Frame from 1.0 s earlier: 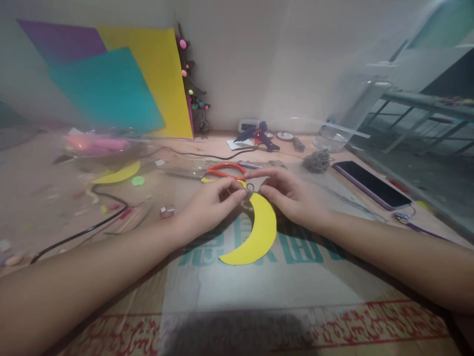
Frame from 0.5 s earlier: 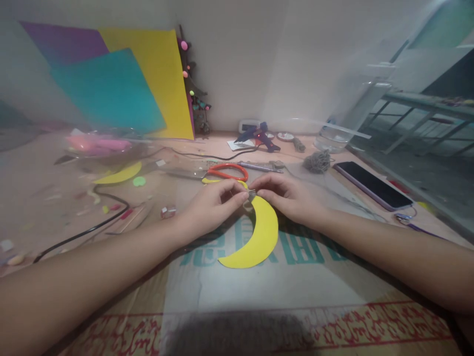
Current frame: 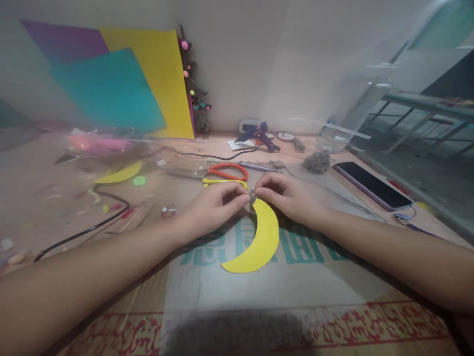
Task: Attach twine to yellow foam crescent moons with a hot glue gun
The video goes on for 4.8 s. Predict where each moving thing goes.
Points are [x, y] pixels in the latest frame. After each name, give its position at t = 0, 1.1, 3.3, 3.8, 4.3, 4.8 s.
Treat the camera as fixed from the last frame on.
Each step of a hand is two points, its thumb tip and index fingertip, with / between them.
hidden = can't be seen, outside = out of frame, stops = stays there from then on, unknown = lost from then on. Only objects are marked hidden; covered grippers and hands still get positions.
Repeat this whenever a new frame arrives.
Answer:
yellow foam crescent moon: [265, 242] [268, 224] [262, 223] [282, 182] [261, 191] [260, 182]
short piece of twine: [252, 199] [248, 191] [270, 176] [249, 184] [251, 191] [249, 187]
left hand: [250, 198]/[248, 206] [246, 187]/[245, 186] [242, 186]/[243, 184] [239, 181]/[237, 175] [250, 194]/[245, 209] [239, 180]/[237, 192]
right hand: [254, 190]/[257, 194] [261, 186]/[266, 199] [276, 182]/[273, 178] [274, 181]/[287, 188] [260, 200]/[263, 202] [279, 166]/[282, 153]

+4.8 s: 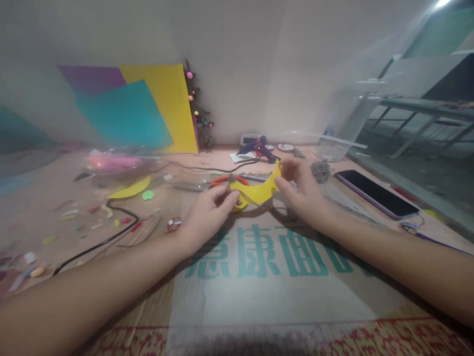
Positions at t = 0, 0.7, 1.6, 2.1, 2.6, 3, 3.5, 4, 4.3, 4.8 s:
yellow foam crescent moon: [260, 194] [266, 212] [266, 214] [266, 213] [262, 211] [257, 212] stops
blue hot glue gun: [258, 147] [258, 147] [264, 143] [255, 146] [302, 149] [296, 195] [287, 202] stops
short piece of twine: [250, 199] [245, 211] [245, 215] [246, 214] [243, 210] stops
left hand: [240, 193]/[239, 204] [246, 199]/[240, 215] [245, 202]/[240, 217] [245, 202]/[240, 216] [244, 199]/[238, 213] [241, 200]/[234, 206] [239, 200]/[233, 205] [240, 201]/[235, 206] stops
right hand: [277, 178]/[280, 166] [281, 171]/[278, 166] [261, 152]/[265, 157] [254, 157]/[257, 159] [287, 161]/[283, 166] [282, 203]/[278, 200] [273, 212]/[275, 208] [274, 208]/[278, 208] [272, 208]/[279, 210] unknown

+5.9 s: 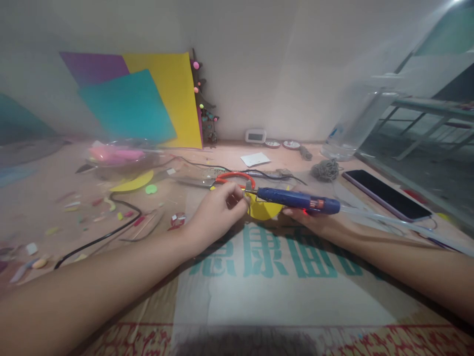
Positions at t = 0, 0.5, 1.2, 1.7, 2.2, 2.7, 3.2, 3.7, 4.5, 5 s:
yellow foam crescent moon: [264, 211] [265, 210] [263, 208] [262, 207] [263, 206] [269, 210] [269, 211] [268, 200] [269, 182] [270, 198]
blue hot glue gun: [301, 202] [301, 201] [302, 200] [302, 199] [310, 182] [296, 134] [277, 143] [278, 147] stops
short piece of twine: [250, 206] [251, 206] [254, 205] [255, 204] [259, 198] [260, 197] [261, 199] [248, 198] [250, 200] [273, 194]
left hand: [247, 200]/[242, 205] [247, 200]/[242, 205] [247, 199]/[242, 204] [247, 197]/[242, 203] [248, 196]/[241, 201] [251, 198]/[243, 204] [250, 200]/[243, 206] [249, 192]/[241, 197] [242, 191]/[233, 197] [244, 188]/[239, 195]
right hand: [278, 208]/[285, 207] [283, 205]/[287, 207] [280, 205]/[287, 206] [281, 203]/[288, 204] [294, 184]/[293, 199] [283, 146]/[286, 150] [271, 151]/[277, 159] unknown

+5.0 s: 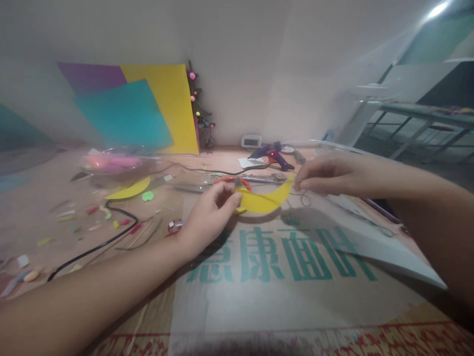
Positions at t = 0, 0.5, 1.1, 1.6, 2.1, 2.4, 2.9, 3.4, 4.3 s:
yellow foam crescent moon: [265, 203] [265, 225] [276, 239] [276, 235] [275, 237] [274, 237] [274, 238] [274, 243] [273, 247]
short piece of twine: [268, 199] [266, 188] [262, 202] [263, 203] [260, 201] [260, 201] [260, 203] stops
left hand: [241, 194]/[236, 200] [247, 197]/[241, 203] [255, 203]/[245, 210] [253, 204]/[245, 209] [253, 206]/[246, 211] [254, 207]/[247, 213] [252, 207]/[246, 214] [254, 210]/[248, 216] [257, 212]/[251, 217]

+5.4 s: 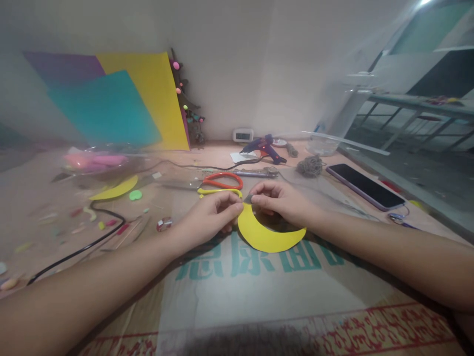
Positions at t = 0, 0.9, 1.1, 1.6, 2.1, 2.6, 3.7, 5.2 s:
yellow foam crescent moon: [264, 240] [264, 241] [263, 243] [264, 250] [265, 249] [264, 245] [263, 243] [261, 252]
right hand: [249, 198]/[251, 199] [250, 198]/[253, 200] [248, 200]/[252, 202] [244, 211]/[250, 210] [246, 205]/[250, 205] [248, 198]/[251, 201] [248, 202]/[250, 199] [245, 204]/[250, 208]

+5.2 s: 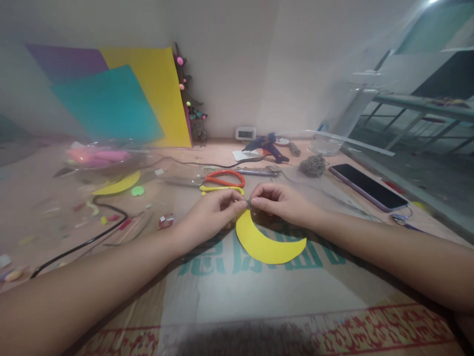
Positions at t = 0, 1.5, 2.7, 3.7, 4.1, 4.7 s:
left hand: [248, 202]/[245, 210] [245, 194]/[239, 199] [241, 189]/[235, 204] [249, 206]/[246, 213] stops

